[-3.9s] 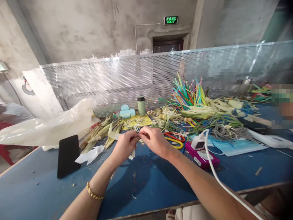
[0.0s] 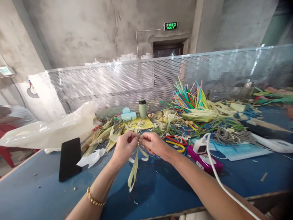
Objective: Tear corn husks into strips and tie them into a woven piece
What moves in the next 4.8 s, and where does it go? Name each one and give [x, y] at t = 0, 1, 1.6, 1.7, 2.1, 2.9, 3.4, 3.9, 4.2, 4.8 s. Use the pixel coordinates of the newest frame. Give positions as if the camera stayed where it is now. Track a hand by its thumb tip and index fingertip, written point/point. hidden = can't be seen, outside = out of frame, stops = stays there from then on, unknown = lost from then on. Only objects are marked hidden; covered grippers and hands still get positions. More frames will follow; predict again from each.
left hand: [137, 138]/[139, 140] [137, 138]/[137, 139] [140, 138]/[139, 141] [140, 138]/[139, 141] [138, 137]/[138, 135] [139, 140]/[142, 136] [138, 140]/[138, 144] [134, 139]/[138, 137] [138, 145]/[142, 147] [138, 142]/[140, 142]
right hand: [138, 141]/[143, 145] [150, 129]/[149, 133] [141, 139]/[142, 143] stops

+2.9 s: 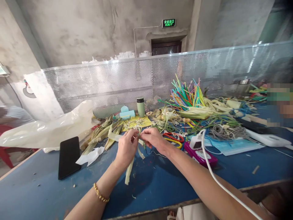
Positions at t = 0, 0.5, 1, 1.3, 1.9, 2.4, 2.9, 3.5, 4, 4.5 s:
left hand: [137, 138]/[140, 134] [136, 137]/[137, 142] [132, 136]/[136, 135] [136, 143]/[140, 145] [136, 140]/[138, 140] [136, 140]/[139, 138] [137, 137]/[137, 142] [135, 138]/[137, 141] [134, 139]/[136, 142] [135, 139]/[138, 140]

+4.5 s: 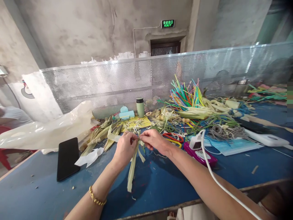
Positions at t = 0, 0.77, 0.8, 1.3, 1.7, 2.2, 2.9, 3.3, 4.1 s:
left hand: [135, 140]/[137, 141] [135, 138]/[139, 138] [135, 138]/[138, 139] [134, 139]/[135, 141] [134, 138]/[135, 142] [136, 142]/[138, 144] [135, 139]/[136, 142] [134, 137]/[134, 141] [132, 136]/[131, 139]

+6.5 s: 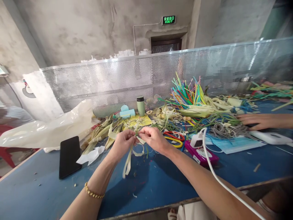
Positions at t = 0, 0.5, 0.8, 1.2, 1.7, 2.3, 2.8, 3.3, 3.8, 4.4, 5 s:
left hand: [139, 137]/[137, 137] [136, 138]/[137, 136] [134, 136]/[134, 133] [135, 138]/[136, 135] [138, 137]/[138, 135] [139, 135]/[138, 135] [137, 135]/[134, 134] [136, 134]/[134, 134] stops
right hand: [140, 135]/[140, 139] [142, 136]/[143, 139] [143, 131]/[142, 130] [141, 134]/[139, 135] [142, 133]/[141, 134] [139, 132]/[139, 134] [138, 131]/[140, 134] [135, 133]/[138, 134] [139, 131]/[140, 128] [138, 134]/[138, 134] [137, 134]/[137, 134]

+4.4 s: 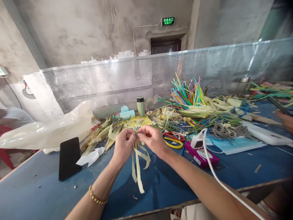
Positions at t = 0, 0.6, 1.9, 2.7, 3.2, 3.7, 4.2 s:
left hand: [137, 132]/[135, 136] [136, 133]/[135, 135] [140, 135]/[138, 137] [139, 138]/[139, 138] [138, 136]/[139, 138] [139, 134]/[139, 136] [138, 134]/[138, 136]

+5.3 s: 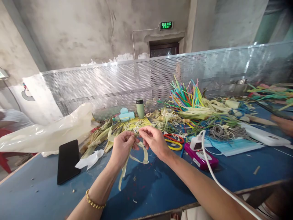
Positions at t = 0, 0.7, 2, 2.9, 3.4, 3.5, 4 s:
right hand: [140, 131]/[138, 134] [140, 138]/[138, 139] [136, 136]/[137, 138] [138, 137]/[137, 138] [141, 140]/[141, 142] [142, 139]/[141, 141] [141, 138]/[140, 139]

